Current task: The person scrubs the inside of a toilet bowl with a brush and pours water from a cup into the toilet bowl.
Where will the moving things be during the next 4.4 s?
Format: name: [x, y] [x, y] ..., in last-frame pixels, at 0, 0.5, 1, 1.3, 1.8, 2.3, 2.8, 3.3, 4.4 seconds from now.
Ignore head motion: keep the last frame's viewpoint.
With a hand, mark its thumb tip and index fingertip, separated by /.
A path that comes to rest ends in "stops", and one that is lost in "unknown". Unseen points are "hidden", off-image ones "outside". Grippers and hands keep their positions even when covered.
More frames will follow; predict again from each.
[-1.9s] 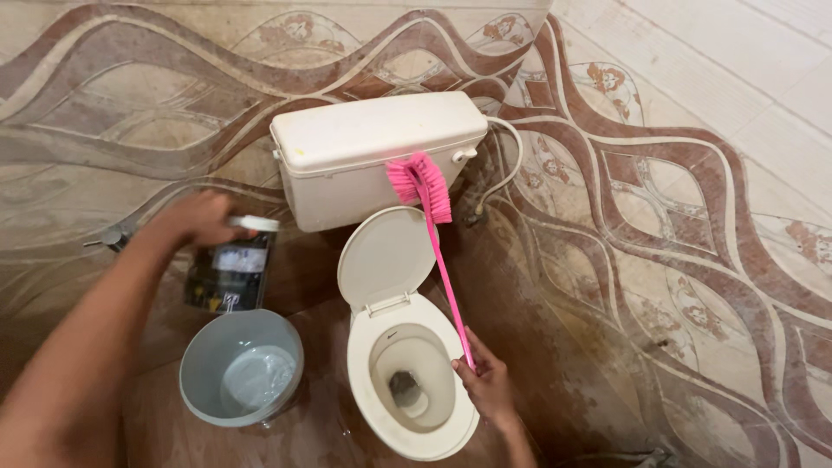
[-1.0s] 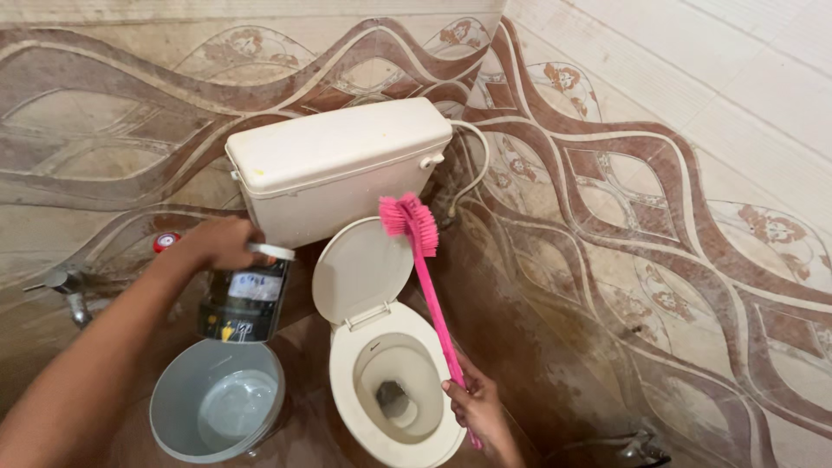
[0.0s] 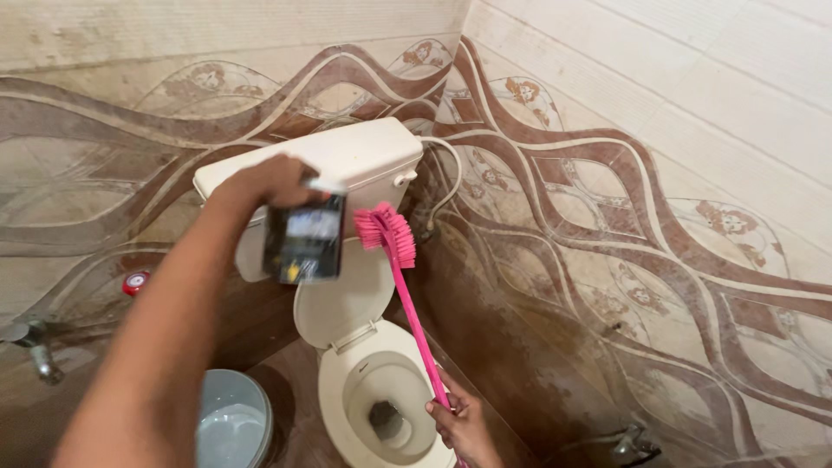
small black and white plastic cup: [306, 231] [312, 281] [281, 353] [318, 305] [276, 371] [290, 379] [294, 388] stops
pink toilet brush: [412, 319] [454, 321] [418, 316] [400, 325] [385, 309] [369, 316] [373, 315] [379, 317] [358, 340]
left hand: [327, 199]/[317, 175] [309, 285]/[310, 267] [297, 324]/[290, 314] [328, 317]/[316, 312] [286, 368]/[277, 362] [303, 377]/[296, 373] [307, 386]/[299, 380] [310, 381]/[299, 377] [308, 391]/[296, 385]
right hand: [428, 408]/[438, 371] [462, 401]/[468, 368] [420, 378]/[429, 347] [402, 390]/[411, 353] [391, 380]/[397, 346] [373, 389]/[383, 356] [372, 378]/[383, 345] [376, 377]/[387, 347] [372, 398]/[374, 365]

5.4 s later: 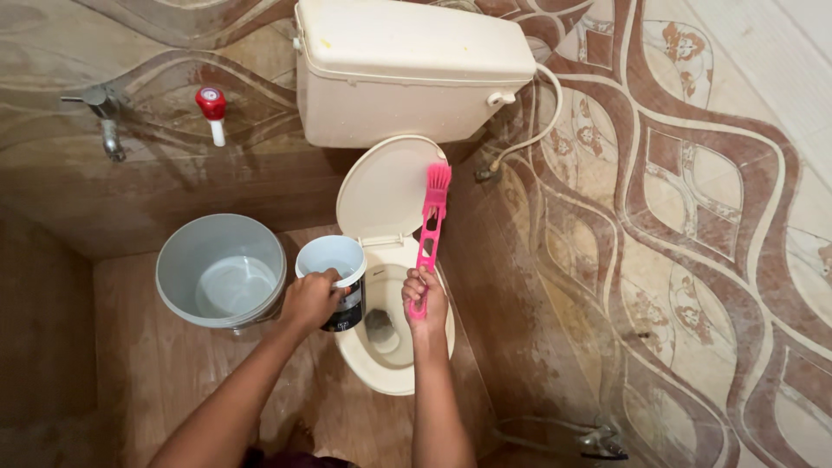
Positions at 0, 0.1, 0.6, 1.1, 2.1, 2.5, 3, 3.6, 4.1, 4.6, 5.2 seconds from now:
small black and white plastic cup: [331, 281] [332, 281] [321, 276] [321, 288] [330, 284] [327, 286] [319, 288] [319, 286] [314, 280] [306, 289] [323, 303]
pink toilet brush: [429, 239] [428, 239] [406, 271] [383, 284] [396, 248] [392, 244] [366, 272] [375, 270] [389, 280] [369, 240] [452, 289]
left hand: [346, 288]/[335, 283] [346, 288]/[336, 279] [335, 287]/[325, 280] [334, 297]/[327, 287] [345, 296]/[336, 288] [343, 293]/[334, 286] [334, 296]/[324, 288] [333, 296]/[325, 287] [327, 287]/[318, 282] [319, 299]/[310, 291] [336, 310]/[329, 304]
right hand: [421, 269]/[423, 267] [419, 270]/[421, 268] [389, 296]/[390, 291] [378, 314]/[378, 307] [390, 294]/[392, 289] [392, 288]/[392, 284] [364, 308]/[367, 302] [369, 321]/[370, 311] [409, 348]/[412, 312] [379, 285]/[379, 260] [453, 346]/[458, 317]

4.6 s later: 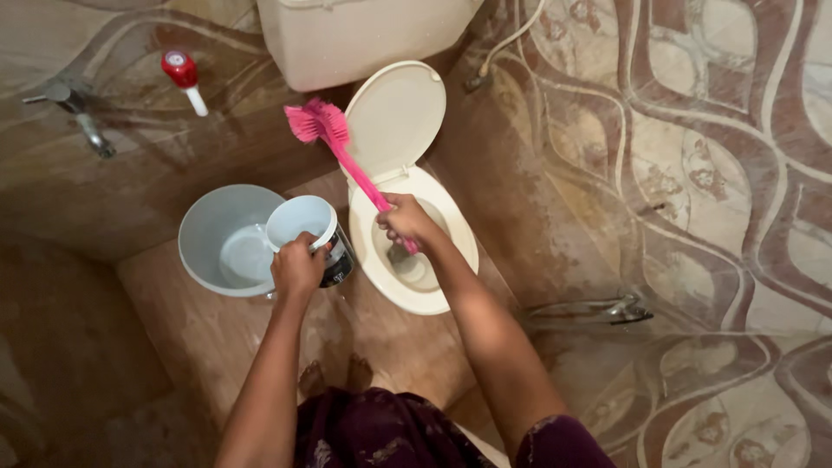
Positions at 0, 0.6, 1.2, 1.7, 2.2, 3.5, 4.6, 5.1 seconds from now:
small black and white plastic cup: [311, 239] [331, 249] [341, 221] [365, 232] [389, 281] [403, 318] [341, 329] [352, 344]
pink toilet brush: [360, 178] [453, 209] [485, 139] [520, 238] [491, 315] [451, 317] [442, 324] [429, 318]
cream toilet lid: [391, 120] [391, 120] [396, 126] [421, 164] [427, 216] [416, 247] stops
left hand: [326, 246]/[314, 241] [345, 253]/[336, 249] [357, 225]/[350, 220] [382, 243]/[375, 237] [397, 295]/[391, 287] [413, 330]/[404, 317] [361, 337]/[350, 330] [370, 352]/[362, 341]
right hand: [381, 220]/[375, 196] [464, 261]/[464, 235] [510, 185]/[500, 161] [527, 295]/[527, 275] [489, 341]/[490, 337] [457, 371]/[466, 345] [478, 380]/[477, 349] [479, 364]/[472, 342]

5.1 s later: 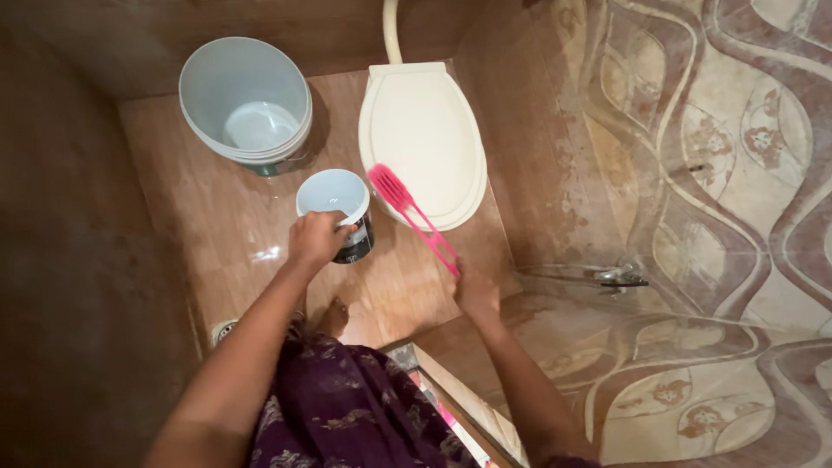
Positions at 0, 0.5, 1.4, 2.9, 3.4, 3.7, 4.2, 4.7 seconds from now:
small black and white plastic cup: [337, 214] [335, 217] [342, 215] [350, 227] [356, 236] [356, 243] [352, 235] [344, 205]
pink toilet brush: [422, 226] [432, 245] [429, 227] [403, 203] [412, 202] [415, 192] [421, 207] [413, 189]
left hand: [353, 227]/[347, 216] [356, 231]/[350, 224] [359, 234]/[354, 227] [364, 245]/[360, 237] [366, 253]/[363, 245] [369, 262]/[366, 252] [365, 252]/[361, 242] [360, 221]/[356, 211]
right hand: [460, 282]/[460, 260] [463, 292]/[465, 270] [456, 286]/[460, 260] [424, 258]/[431, 228] [431, 260]/[441, 233] [426, 252]/[437, 224] [413, 260]/[422, 245] [421, 252]/[422, 233]

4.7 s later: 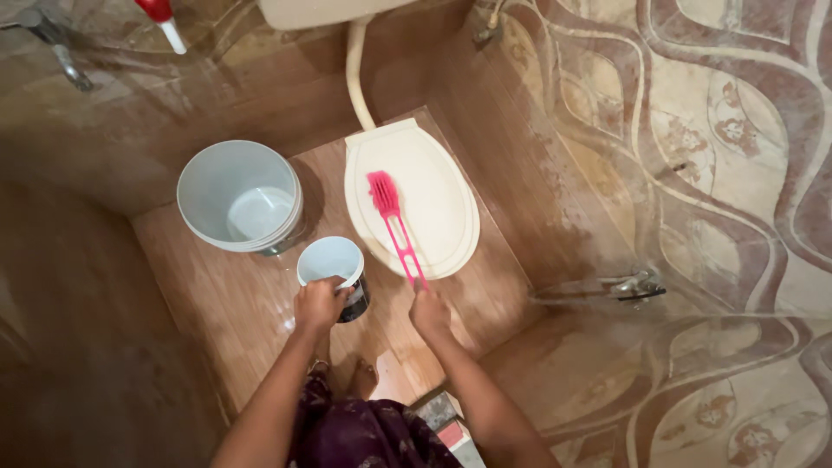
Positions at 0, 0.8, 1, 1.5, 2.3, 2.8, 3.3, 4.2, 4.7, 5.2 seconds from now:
small black and white plastic cup: [333, 277] [309, 236] [308, 230] [302, 222] [310, 219] [307, 219] [325, 217] [357, 237] [371, 264] [385, 294]
pink toilet brush: [400, 241] [376, 181] [370, 169] [389, 144] [416, 141] [422, 145] [477, 203] [485, 263] [473, 250] [478, 260]
left hand: [351, 288]/[346, 279] [325, 250]/[323, 240] [323, 243]/[321, 234] [316, 236]/[317, 227] [323, 232]/[324, 223] [321, 234]/[321, 225] [339, 233]/[337, 224] [370, 254]/[363, 246] [384, 280]/[377, 271] [399, 305]/[397, 284]
right hand: [421, 300]/[419, 281] [391, 225]/[393, 207] [389, 206]/[390, 201] [415, 170]/[410, 165] [432, 172]/[433, 164] [436, 174]/[437, 166] [475, 238]/[479, 229] [486, 309]/[491, 290] [475, 297]/[477, 284] [473, 306]/[478, 286]

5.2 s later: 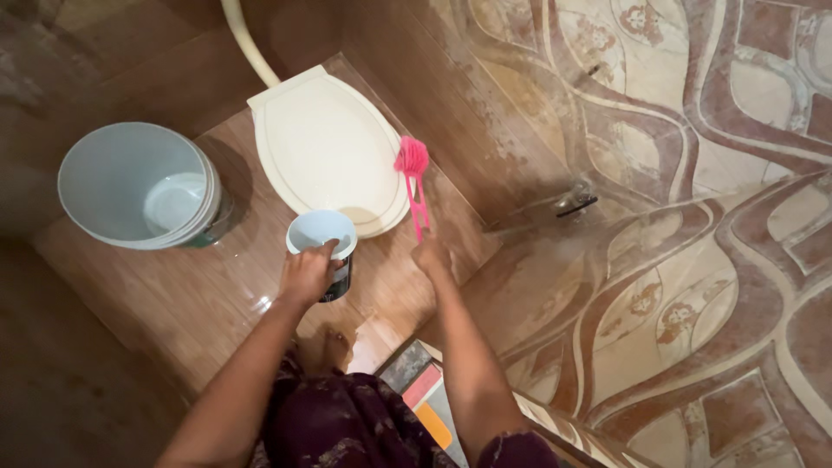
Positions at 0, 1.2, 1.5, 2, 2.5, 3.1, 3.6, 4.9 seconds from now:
small black and white plastic cup: [322, 252] [318, 277] [322, 281] [318, 273] [295, 271] [307, 256] [264, 256] [275, 253]
pink toilet brush: [419, 203] [413, 259] [416, 231] [417, 215] [405, 241] [382, 239] [400, 197] [311, 206]
left hand: [339, 260]/[333, 240] [334, 287]/[333, 277] [336, 291]/[336, 282] [333, 288]/[333, 278] [312, 281]/[310, 273] [322, 268]/[321, 259] [283, 267]/[281, 259] [294, 262]/[291, 252]
right hand: [422, 249]/[424, 229] [406, 293]/[403, 287] [411, 273]/[412, 258] [417, 258]/[419, 241] [405, 294]/[412, 270] [395, 294]/[396, 268] [401, 240]/[401, 220] [348, 257]/[341, 234]

